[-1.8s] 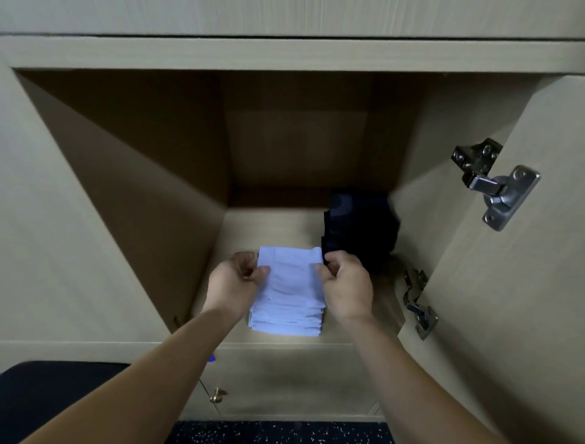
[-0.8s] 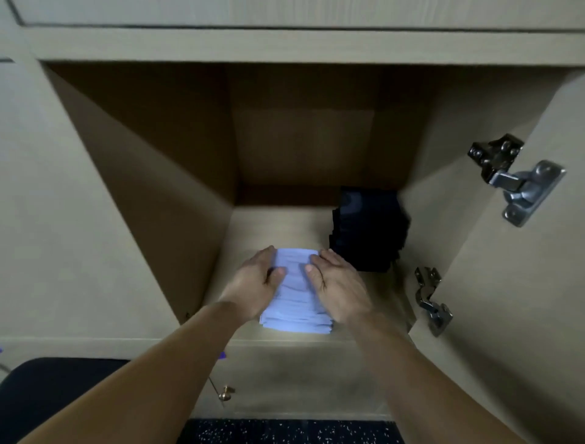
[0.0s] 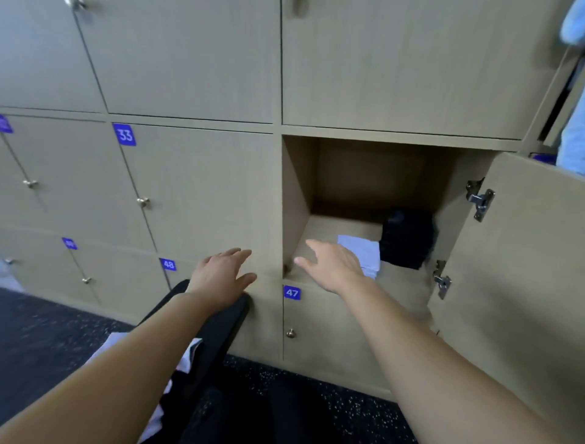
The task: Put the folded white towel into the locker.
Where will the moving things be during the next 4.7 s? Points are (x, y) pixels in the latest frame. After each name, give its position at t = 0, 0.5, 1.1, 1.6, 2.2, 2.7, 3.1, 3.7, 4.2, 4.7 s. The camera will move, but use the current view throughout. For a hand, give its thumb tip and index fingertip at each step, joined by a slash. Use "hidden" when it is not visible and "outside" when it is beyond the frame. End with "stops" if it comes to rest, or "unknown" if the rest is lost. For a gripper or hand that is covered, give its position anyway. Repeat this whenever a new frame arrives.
small white towel: hidden (151, 356) (151, 356) (151, 356) (144, 353) (161, 329) (163, 314) (187, 309) (231, 274) (284, 286)
left hand: (256, 270)/(250, 246) (101, 370)/(98, 339) (97, 391)/(98, 376) (122, 371)/(123, 384) (122, 362)/(121, 381) (136, 332)/(124, 341) (125, 306)/(122, 317) (179, 270)/(176, 266) (201, 263)/(211, 269) (245, 261)/(257, 277)
right hand: (297, 256)/(308, 239) (173, 337)/(188, 328) (148, 365)/(159, 367) (156, 342)/(158, 346) (161, 335)/(156, 342) (171, 302)/(171, 309) (181, 289)/(188, 289) (181, 264)/(201, 281) (261, 239)/(271, 258) (319, 261)/(326, 287)

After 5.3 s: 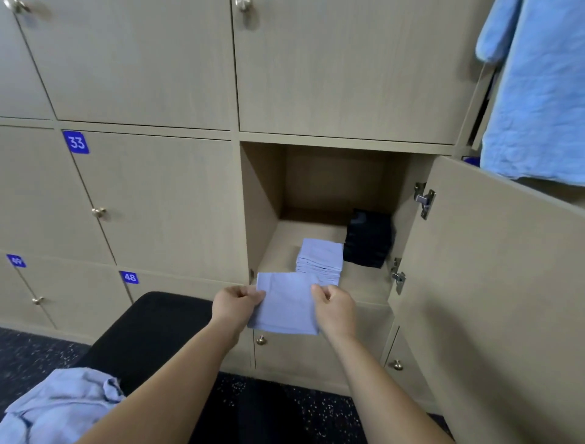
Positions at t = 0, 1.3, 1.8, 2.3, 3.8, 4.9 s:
small white towel: (286, 302) (326, 245) (324, 249) stops
left hand: (260, 293)/(258, 300) (310, 237)/(308, 237) (305, 240)/(304, 242) (314, 247)/(310, 237) (154, 342)/(142, 319) (48, 410)/(50, 424)
right hand: (316, 288)/(323, 305) (346, 244)/(344, 246) (344, 246)/(347, 245) (329, 250)/(335, 242) (203, 325)/(213, 305) (102, 365)/(109, 366)

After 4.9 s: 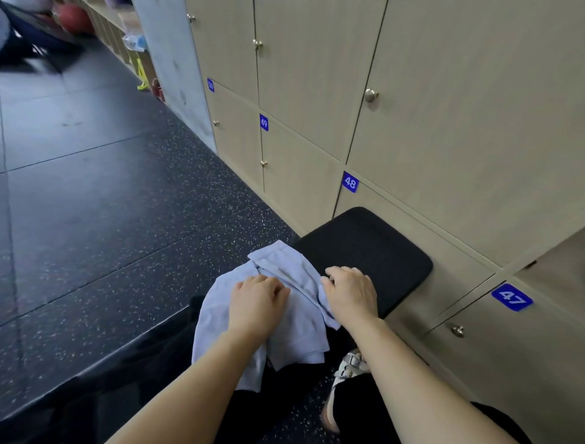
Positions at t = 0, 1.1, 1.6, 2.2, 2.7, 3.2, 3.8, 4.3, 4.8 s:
small white towel: (294, 272) (323, 278) (379, 281) (434, 277) (459, 320) (499, 299) (530, 301) (518, 295) outside
left hand: (282, 286)/(278, 296) (297, 270)/(291, 281) (336, 257)/(330, 259) (380, 214)/(375, 223) (454, 241)/(445, 220) (455, 251)/(424, 254) (482, 234)/(438, 255) (452, 236)/(453, 240) (571, 230)/(544, 203)
right hand: (328, 272)/(328, 274) (348, 253)/(347, 259) (411, 241)/(412, 248) (488, 232)/(510, 249) (461, 261)/(479, 285) (529, 251)/(519, 269) (579, 277)/(582, 240) (578, 271)/outside outside

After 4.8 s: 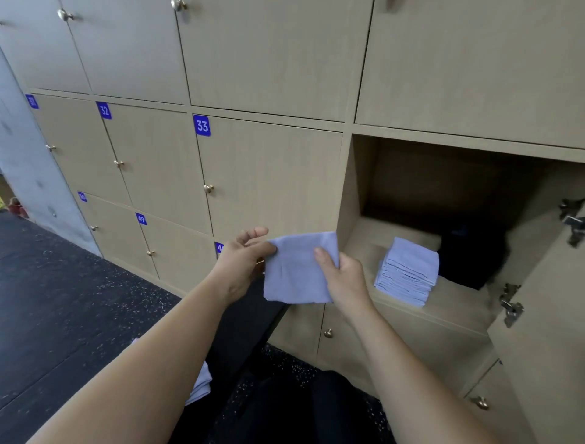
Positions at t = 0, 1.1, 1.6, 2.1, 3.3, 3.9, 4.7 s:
small white towel: (300, 268) (422, 277) (423, 247) (420, 253) (415, 252) stops
left hand: (277, 246)/(270, 237) (389, 273)/(395, 278) (403, 242)/(401, 239) (401, 241)/(394, 232) (391, 249)/(375, 255) (203, 314)/(195, 317) (88, 397)/(86, 405)
right hand: (317, 249)/(315, 262) (445, 283)/(455, 296) (444, 249)/(444, 257) (437, 256)/(446, 254) (421, 251)/(426, 246) (273, 300)/(278, 282) (153, 365)/(163, 361)

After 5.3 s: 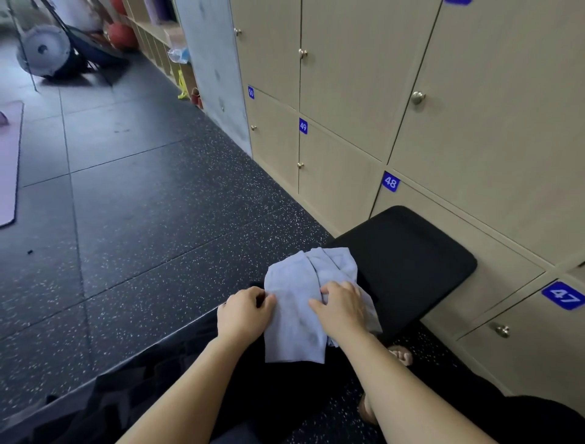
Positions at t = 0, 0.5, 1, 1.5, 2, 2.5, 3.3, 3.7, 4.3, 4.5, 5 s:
small white towel: (293, 309) (293, 308) (300, 263) (321, 192) (351, 144) (393, 107) (432, 153) (451, 160) outside outside outside
left hand: (269, 291)/(268, 297) (268, 285)/(270, 291) (269, 248)/(271, 254) (281, 140)/(283, 171) (326, 55)/(346, 85) (359, 54)/(380, 68) (473, 27)/(444, 96) (473, 24)/(422, 96) outside outside outside
right hand: (312, 297)/(321, 292) (323, 290)/(324, 302) (325, 250)/(323, 259) (378, 135)/(392, 151) (438, 33)/(467, 53) (490, 96)/(481, 91) (559, 87)/(499, 157) outside outside outside outside

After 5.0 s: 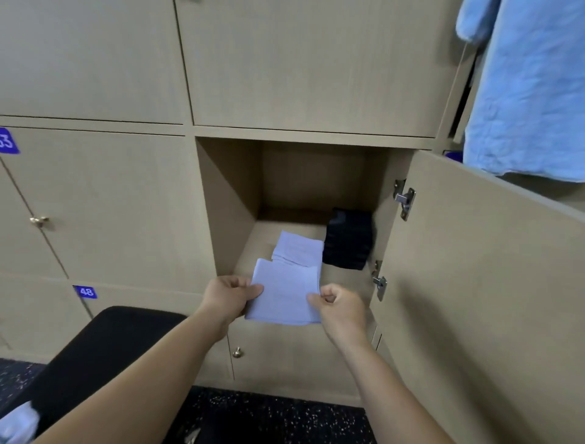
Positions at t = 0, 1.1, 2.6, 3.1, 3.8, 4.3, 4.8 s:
small white towel: (285, 292) (298, 245) (298, 244) (298, 244) (298, 244) hidden hidden
left hand: (265, 291)/(258, 295) (282, 243)/(279, 243) (286, 246)/(286, 228) (191, 279)/(184, 253) outside outside outside
right hand: (311, 296)/(313, 301) (315, 249)/(315, 253) (306, 247)/(307, 233) (244, 273)/(253, 258) outside outside (18, 437)/outside

